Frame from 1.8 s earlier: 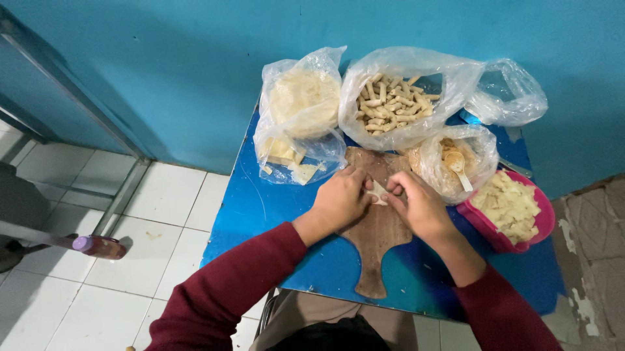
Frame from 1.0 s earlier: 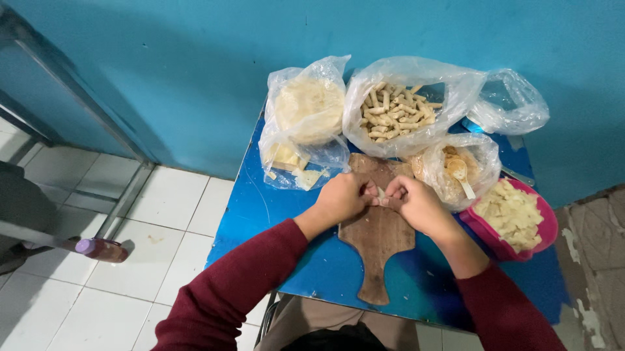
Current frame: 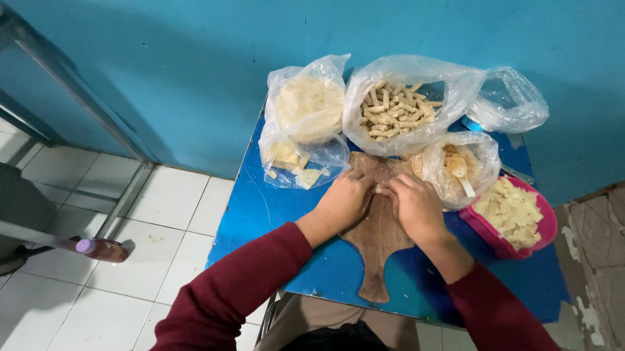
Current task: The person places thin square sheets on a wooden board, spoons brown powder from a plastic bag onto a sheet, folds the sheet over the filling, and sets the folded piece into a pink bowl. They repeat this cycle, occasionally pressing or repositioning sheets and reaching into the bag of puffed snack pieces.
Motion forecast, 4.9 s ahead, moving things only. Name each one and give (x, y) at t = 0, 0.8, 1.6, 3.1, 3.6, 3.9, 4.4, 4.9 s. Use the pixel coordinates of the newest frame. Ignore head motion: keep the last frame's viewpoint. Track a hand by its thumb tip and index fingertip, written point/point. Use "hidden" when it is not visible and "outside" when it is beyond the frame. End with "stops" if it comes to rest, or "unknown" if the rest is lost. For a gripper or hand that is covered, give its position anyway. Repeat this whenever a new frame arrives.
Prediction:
small rolled pastry wrapper: (378, 189) (403, 142) hidden hidden hidden hidden hidden hidden
left hand: (373, 191)/(372, 187) (368, 177)/(371, 166) (363, 198)/(365, 192) (303, 186)/(299, 185) (263, 156)/(266, 142) (261, 161)/(271, 150) (282, 160)/(287, 151) (284, 138)/(284, 137)
right hand: (383, 191)/(386, 187) (422, 154)/(414, 136) (511, 207)/(527, 186) (450, 252)/(447, 242) (443, 253)/(441, 241) (434, 247)/(428, 238) (436, 245)/(433, 237) (442, 239)/(440, 232)

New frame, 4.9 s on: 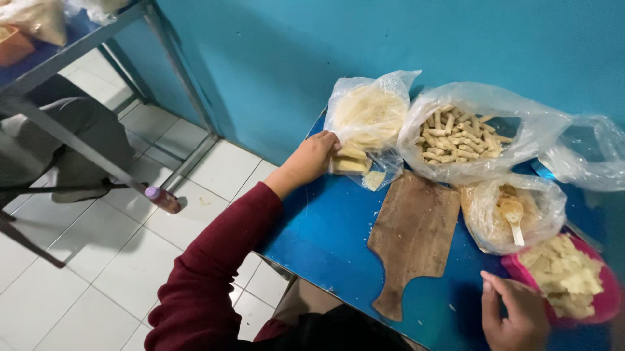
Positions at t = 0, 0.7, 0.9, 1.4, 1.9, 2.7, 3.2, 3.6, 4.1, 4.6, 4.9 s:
stack of pale yellow wrapper sheets: (350, 152) (420, 197) (433, 202) (436, 216) (428, 211) (412, 219) (413, 220) (408, 233) (391, 188) (408, 197) (419, 209)
thin pale wrapper sheet: hidden hidden hidden hidden hidden hidden hidden (431, 224) (424, 200) (430, 198) (430, 198)
left hand: (345, 141)/(344, 140) (402, 182)/(414, 194) (417, 204)/(420, 212) (400, 239)/(405, 204) (407, 235)/(408, 204) (406, 241)/(407, 241) (406, 240)/(403, 239) (395, 238)/(397, 237) (372, 205)/(379, 200) (393, 213)/(394, 211) (404, 232)/(406, 229)
right hand: (486, 283)/(486, 275) (426, 252)/(444, 216) (429, 221)/(438, 196) (442, 226)/(443, 208) (438, 231)/(447, 221) (420, 248)/(422, 237) (417, 249)/(419, 241) (444, 236)/(436, 236) (420, 231)/(423, 223) (415, 239)/(427, 222) (417, 239)/(426, 227)

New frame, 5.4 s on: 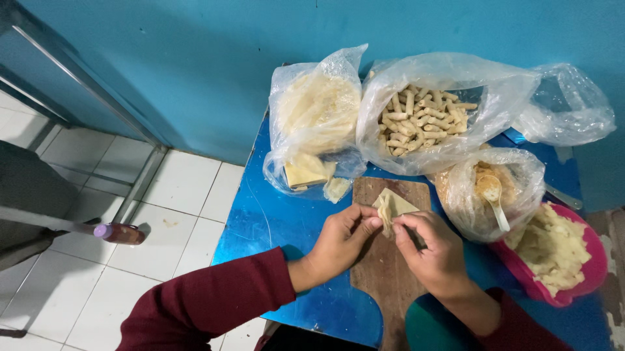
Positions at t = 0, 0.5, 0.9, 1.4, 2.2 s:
stack of pale yellow wrapper sheets: (385, 213) (381, 225) (376, 224) (350, 192) (351, 189)
thin pale wrapper sheet: hidden hidden (395, 221) (410, 191) hidden
left hand: (379, 221)/(379, 218) (381, 227)/(376, 219) (372, 223)/(371, 218) (338, 195)/(343, 185) (340, 189)/(344, 179)
right hand: (395, 228)/(399, 217) (394, 225)/(395, 222) (408, 214)/(406, 210) (411, 208)/(418, 200) (383, 235)/(387, 224)

